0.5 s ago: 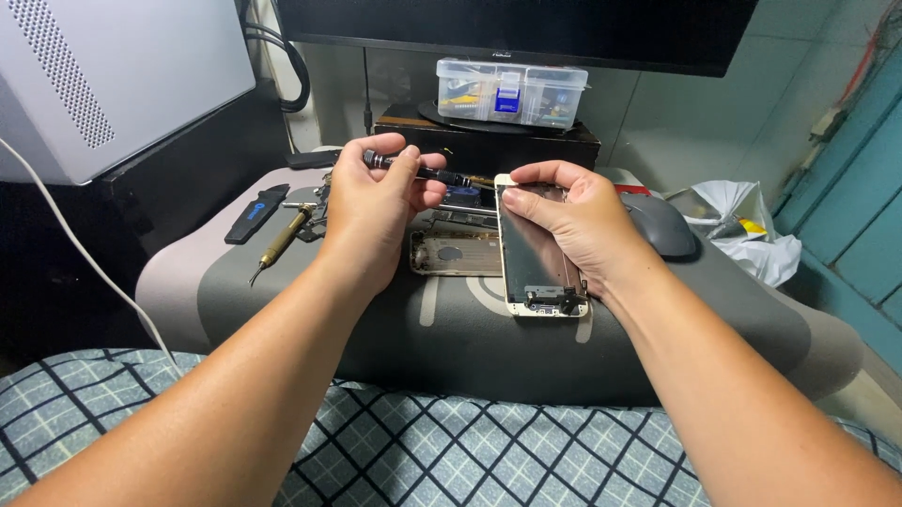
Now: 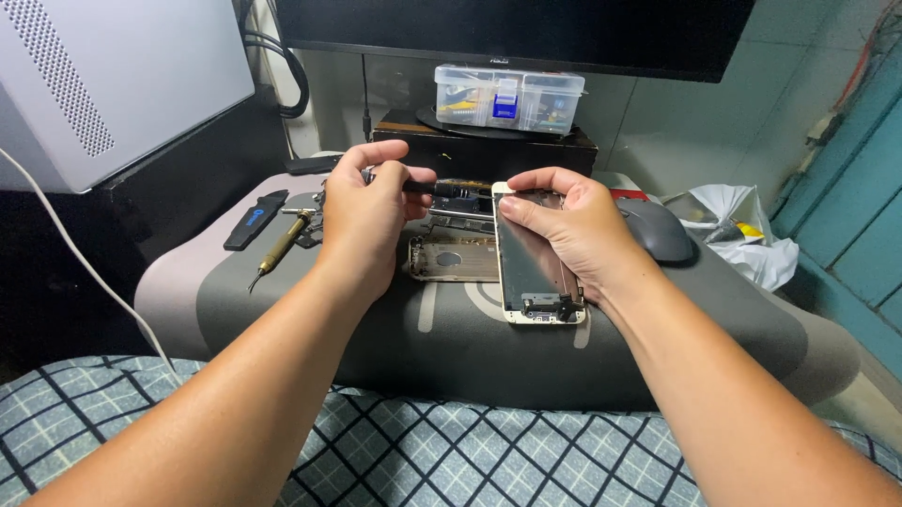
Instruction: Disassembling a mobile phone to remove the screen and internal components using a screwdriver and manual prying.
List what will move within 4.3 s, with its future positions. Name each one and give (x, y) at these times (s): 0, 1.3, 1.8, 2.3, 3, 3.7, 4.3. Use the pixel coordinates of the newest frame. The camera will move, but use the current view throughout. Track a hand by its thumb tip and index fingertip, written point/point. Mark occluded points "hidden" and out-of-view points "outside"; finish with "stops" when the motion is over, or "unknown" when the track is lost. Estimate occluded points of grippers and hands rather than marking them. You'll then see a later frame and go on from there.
black precision screwdriver: (423, 186) (423, 189) (388, 172) (329, 187) (334, 194) (426, 179) (424, 184)
white-framed phone screen assembly: (537, 253) (537, 255) (545, 233) (550, 224) (542, 232) (530, 240) (529, 243)
left hand: (400, 171)/(401, 152) (407, 172)/(405, 155) (363, 165)/(353, 146) (302, 163)/(297, 150) (309, 169)/(302, 152) (406, 159)/(397, 146) (410, 164)/(401, 148)
right hand: (495, 202)/(505, 182) (495, 204)/(504, 184) (529, 199)/(535, 161) (554, 184)/(537, 162) (524, 197)/(521, 184) (497, 197)/(500, 184) (491, 202)/(496, 191)

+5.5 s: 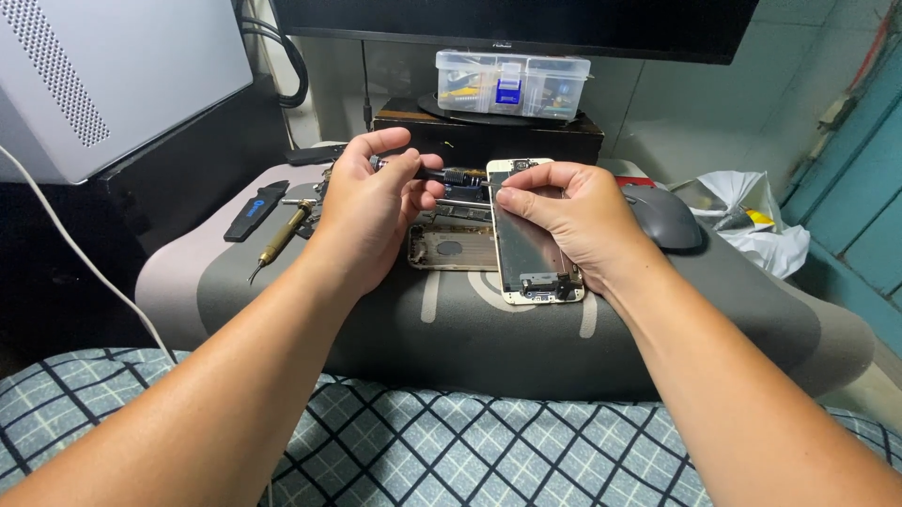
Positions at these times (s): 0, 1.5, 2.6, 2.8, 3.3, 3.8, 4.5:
black precision screwdriver: (427, 173) (442, 179) (443, 180) (443, 180) (442, 184) stops
white-framed phone screen assembly: (534, 232) (551, 209) (548, 212) stops
left hand: (413, 152)/(403, 136) (419, 156)/(413, 140) (426, 159)/(420, 140) (428, 161)/(421, 141) (422, 163)/(425, 143) (420, 164)/(429, 149) (429, 171)/(422, 157)
right hand: (496, 191)/(502, 182) (541, 177)/(561, 142) (534, 178)/(552, 147) (534, 178)/(552, 146) (532, 183)/(550, 150) (530, 183)/(547, 150) (531, 187)/(541, 153)

